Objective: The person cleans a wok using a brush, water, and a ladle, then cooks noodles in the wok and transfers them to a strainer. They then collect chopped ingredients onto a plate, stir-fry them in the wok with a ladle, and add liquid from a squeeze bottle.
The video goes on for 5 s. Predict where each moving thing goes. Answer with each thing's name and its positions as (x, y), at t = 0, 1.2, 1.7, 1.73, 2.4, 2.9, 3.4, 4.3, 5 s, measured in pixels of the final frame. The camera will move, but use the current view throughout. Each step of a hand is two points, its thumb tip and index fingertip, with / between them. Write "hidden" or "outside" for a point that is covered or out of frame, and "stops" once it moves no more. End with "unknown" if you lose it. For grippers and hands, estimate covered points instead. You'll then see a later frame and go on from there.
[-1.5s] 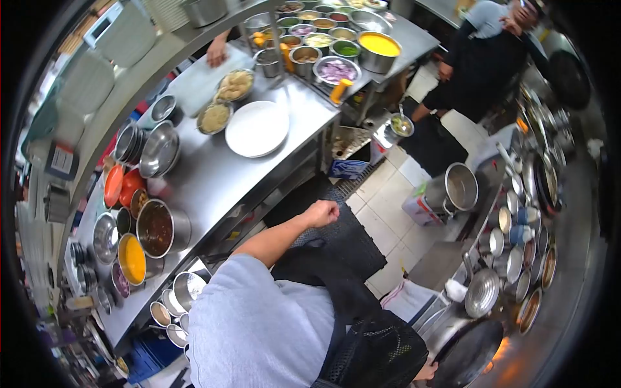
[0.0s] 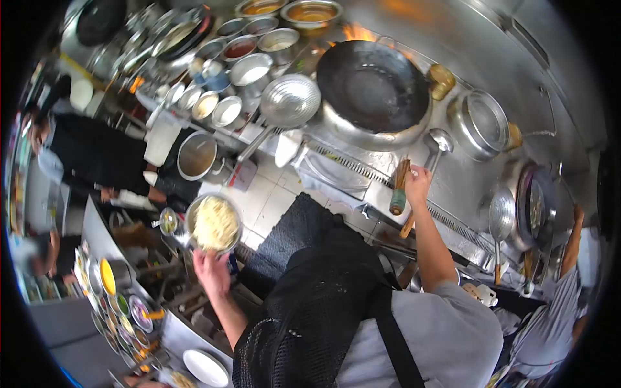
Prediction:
small steel bowl: (213, 224) (238, 94) (178, 327) (184, 339) outside outside stops
pale yellow noodles: (215, 223) (369, 90) stops
left hand: (210, 253)/(205, 251) (235, 111)/(230, 117) (188, 344)/(190, 344) (193, 354)/(195, 354) outside (203, 367)/(203, 365) (241, 314)/(240, 318) (289, 317)/(300, 315) (176, 354)/(179, 353)
right hand: (409, 173)/(411, 167) (431, 153)/(437, 142) (280, 187)/(271, 181) (275, 199)/(266, 193) (247, 258)/(242, 255) (279, 249)/(276, 245) (338, 254)/(342, 259) (309, 223)/(311, 227) (264, 221)/(267, 224)

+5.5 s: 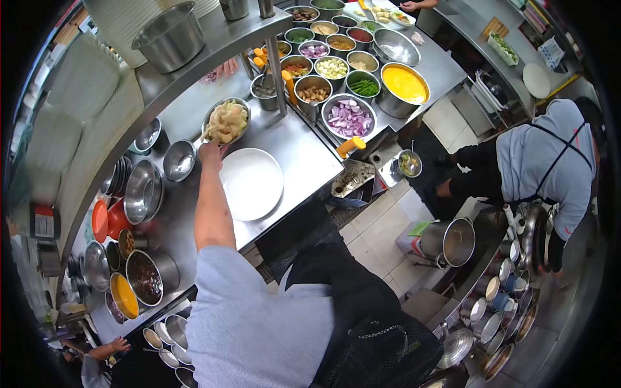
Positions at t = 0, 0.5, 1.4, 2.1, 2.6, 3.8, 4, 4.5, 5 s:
steel bowl of chopped ingredients: (226, 122) (269, 134) (288, 135) stops
left hand: (216, 137)/(216, 139) (245, 146)/(241, 149) (300, 139)/(286, 143) (262, 147)/(250, 150) (272, 139)/(266, 140) (279, 137)/(274, 134) (283, 132)/(276, 131) (285, 137)/(275, 131) (283, 138)/(275, 136)

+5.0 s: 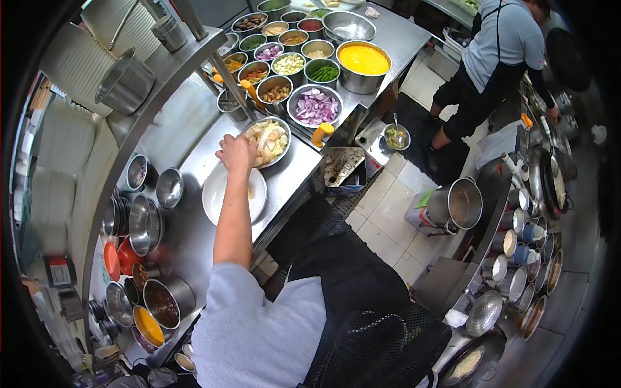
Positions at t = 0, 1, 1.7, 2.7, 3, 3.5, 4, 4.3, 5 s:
pale chopped meat pieces: (251, 192) (238, 191) (244, 196) hidden hidden hidden hidden hidden hidden
left hand: (253, 143)/(246, 143) (232, 183)/(230, 187) (248, 193)/(243, 178) (424, 214)/(422, 210) (456, 305)/(458, 301) outside outside outside outside
right hand: (400, 284)/(399, 284) (403, 287)/(401, 287) (402, 290)/(399, 291) (398, 341)/(399, 339) outside outside outside outside outside

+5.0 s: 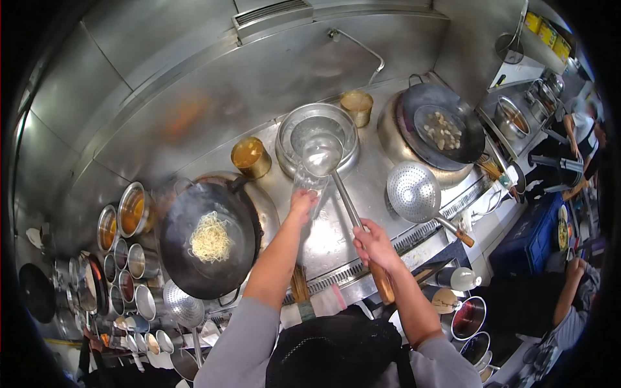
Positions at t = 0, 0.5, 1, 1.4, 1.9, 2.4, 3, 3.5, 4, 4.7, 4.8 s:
steel ladle with wooden handle: (347, 205) (347, 159) (327, 156) (296, 130) (322, 170) (283, 129) (330, 168) (284, 132) (324, 164) (288, 144) (272, 172)
left hand: (313, 192)/(311, 190) (312, 245)/(306, 231) (252, 322)/(247, 313) (238, 357)/(237, 357) (260, 374)/(261, 372) (262, 372)/(261, 370) (260, 374)/(262, 372) (262, 373)/(265, 373) (265, 375)/(267, 373) (267, 384)/(266, 382) (268, 385)/(269, 382)
right hand: (355, 228)/(352, 225) (351, 173)/(356, 164) (326, 145)/(330, 148) (299, 137)/(304, 141) (325, 167)/(331, 169) (291, 128)/(293, 132) (333, 166)/(338, 168) (292, 132)/(296, 136) (329, 169)/(334, 166) (296, 152)/(299, 138) (288, 184)/(289, 165)

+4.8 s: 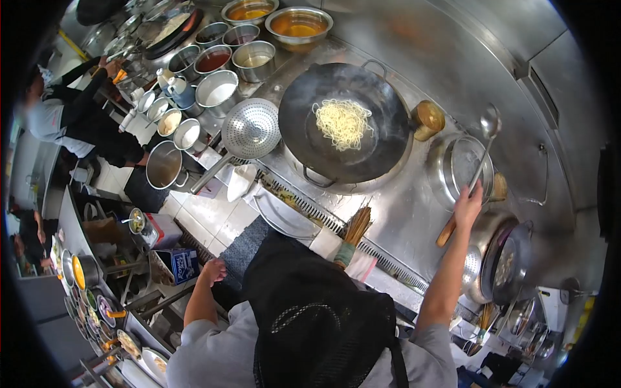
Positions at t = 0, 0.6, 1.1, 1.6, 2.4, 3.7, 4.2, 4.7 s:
steel ladle with wooden handle: (477, 173) (341, 178) (334, 178) (394, 239) (363, 153) (362, 159) (348, 155) (384, 200)
left hand: (223, 263)/(225, 262) (199, 228)/(201, 227) (192, 227)/(194, 227) (203, 215)/(204, 214) (198, 225)/(201, 224) (199, 238)/(201, 239) (201, 247)/(201, 248) (220, 226)/(222, 222)
right hand: (466, 186)/(478, 179) (329, 203)/(340, 189) (327, 198)/(330, 187) (368, 254)/(383, 249) (348, 168)/(360, 160) (358, 195)/(368, 180) (343, 182)/(353, 167) (367, 240)/(383, 227)

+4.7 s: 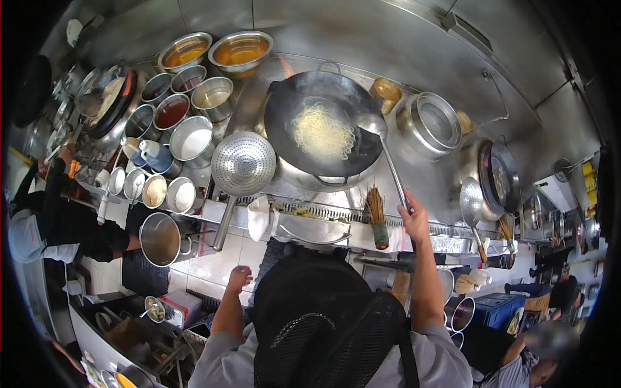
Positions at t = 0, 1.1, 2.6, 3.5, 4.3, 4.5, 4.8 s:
steel ladle with wooden handle: (393, 173) (408, 228) (445, 380) (405, 229) (420, 196) (394, 163) (368, 150)
folded white cloth: (258, 217) (258, 217) (258, 217) (259, 210) (268, 209) (286, 211) (280, 239)
white towel with pink edge: (312, 232) (302, 249) (311, 232) stops
left hand: (251, 271)/(250, 267) (287, 264)/(281, 259) (249, 318)/(243, 309) (265, 223)/(251, 211) (266, 203)/(265, 196) (283, 203)/(283, 196) (277, 235)/(275, 225)
right hand: (401, 209)/(407, 193) (395, 258)/(398, 249) outside (381, 279)/(387, 274) (413, 238)/(419, 225) (396, 200)/(396, 185) (371, 170)/(369, 161)

